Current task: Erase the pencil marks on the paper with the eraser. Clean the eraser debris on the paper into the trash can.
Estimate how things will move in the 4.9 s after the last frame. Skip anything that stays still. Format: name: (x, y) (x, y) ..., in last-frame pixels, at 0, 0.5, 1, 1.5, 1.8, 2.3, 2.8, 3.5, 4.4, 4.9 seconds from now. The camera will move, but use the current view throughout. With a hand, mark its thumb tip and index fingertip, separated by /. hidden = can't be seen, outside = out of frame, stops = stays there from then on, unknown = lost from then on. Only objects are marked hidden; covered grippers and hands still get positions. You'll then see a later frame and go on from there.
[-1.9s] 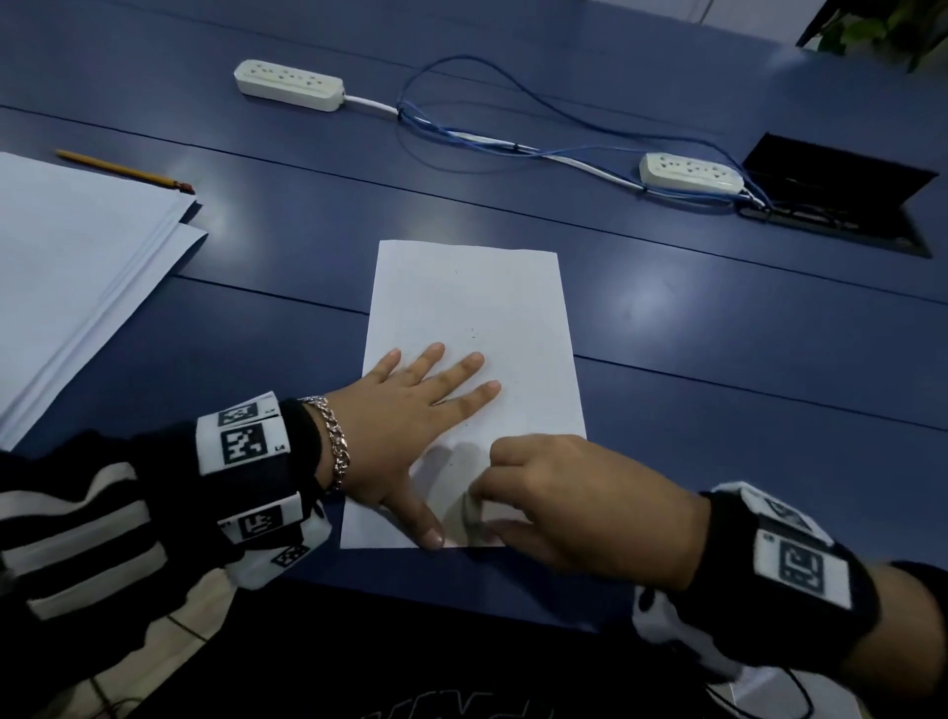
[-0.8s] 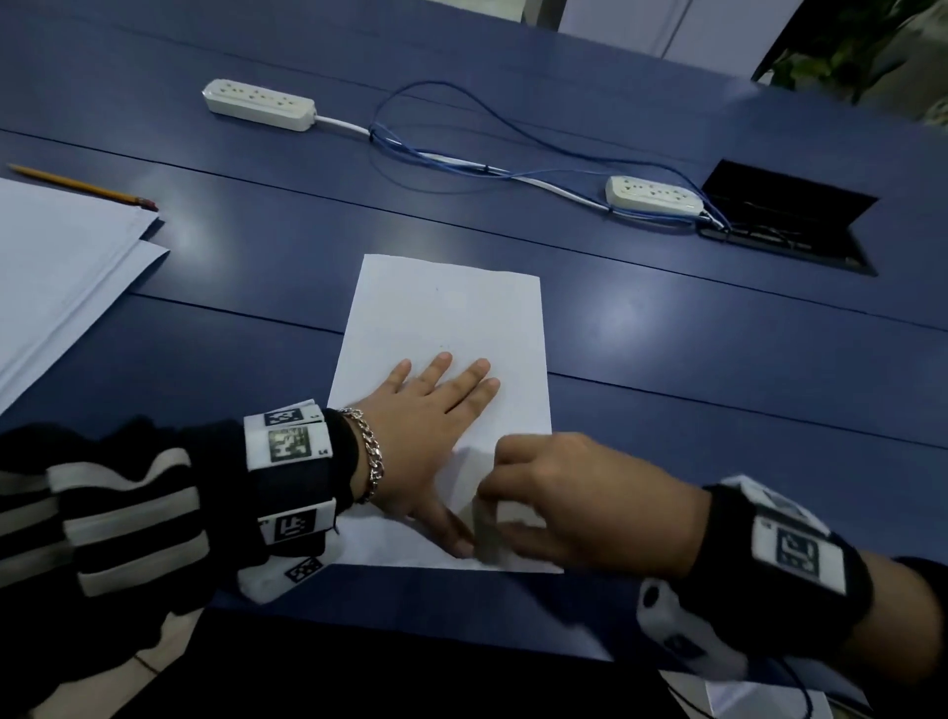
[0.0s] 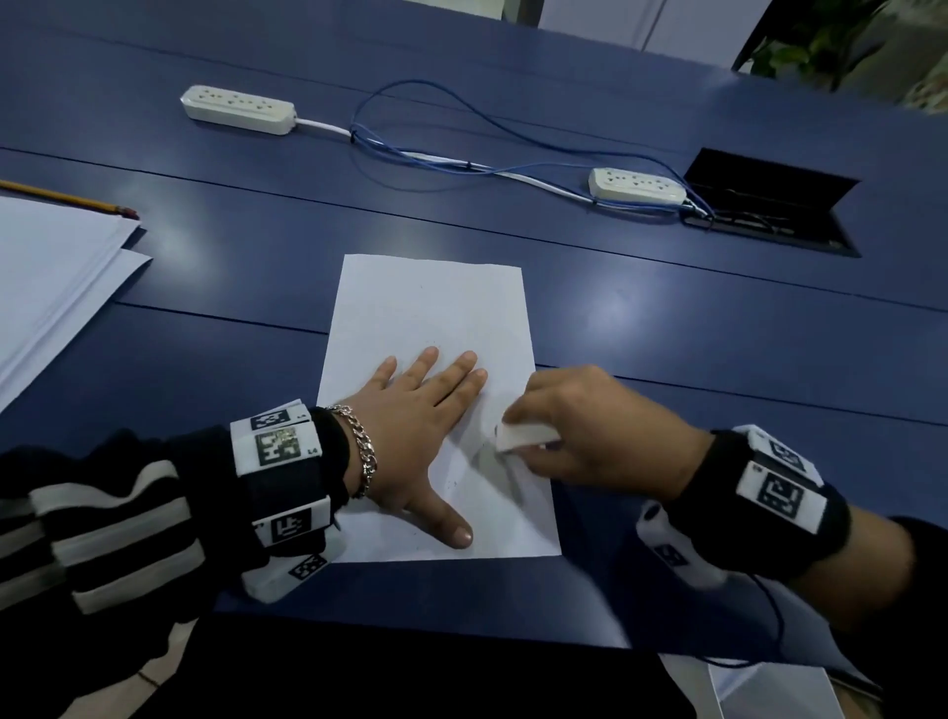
white paper sheet: (434, 400) (434, 400) (434, 400) (434, 400) (426, 402) (440, 475) (553, 655) outside outside outside
white rectangular eraser: (526, 436) (591, 479) (643, 494) (654, 492) (654, 492) (654, 492) (654, 492) (654, 492) hidden hidden
left hand: (470, 544)/(477, 365) (485, 482)/(491, 349) (417, 314)/(430, 334) (430, 256)/(431, 232) (430, 278)/(426, 248) (414, 311)/(419, 304) (406, 532)/(464, 509) outside (756, 685)/(774, 696) (760, 684)/(781, 701)
right hand: (514, 458)/(512, 440) (573, 494)/(566, 470) (629, 508)/(626, 489) (528, 599)/(497, 517) (477, 598)/(436, 547) (507, 683)/(482, 651) outside outside outside/(773, 716) (813, 694)/(839, 668)

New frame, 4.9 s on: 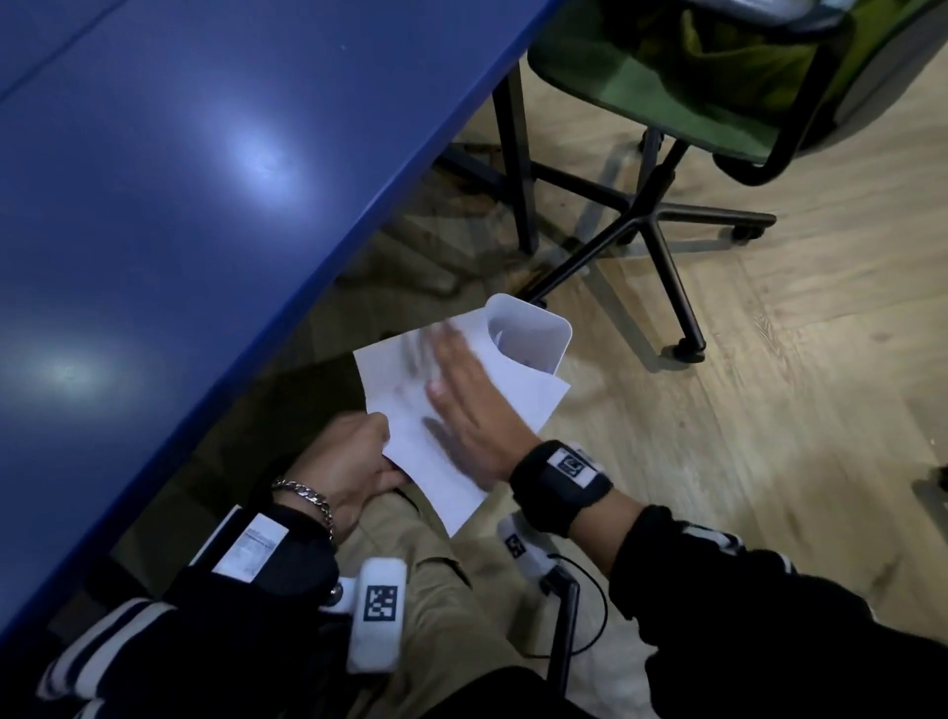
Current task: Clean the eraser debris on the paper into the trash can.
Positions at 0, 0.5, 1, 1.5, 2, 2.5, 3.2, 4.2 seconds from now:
white paper sheet: (444, 415) (426, 410) (425, 400) (439, 389) (424, 411) (422, 417) (413, 406) (454, 404)
left hand: (387, 442)/(405, 435) (339, 430)/(363, 417) (373, 421)/(394, 425) (367, 408)/(384, 402) (349, 416)/(361, 414) (353, 437)/(375, 427) (369, 438)/(363, 415) (380, 463)/(395, 429)
right hand: (438, 383)/(442, 333) (507, 356)/(496, 343) (425, 362)/(426, 306) (423, 417)/(392, 389) (526, 367)/(528, 334) (420, 403)/(405, 366) (533, 346)/(535, 325) (531, 389)/(511, 387)

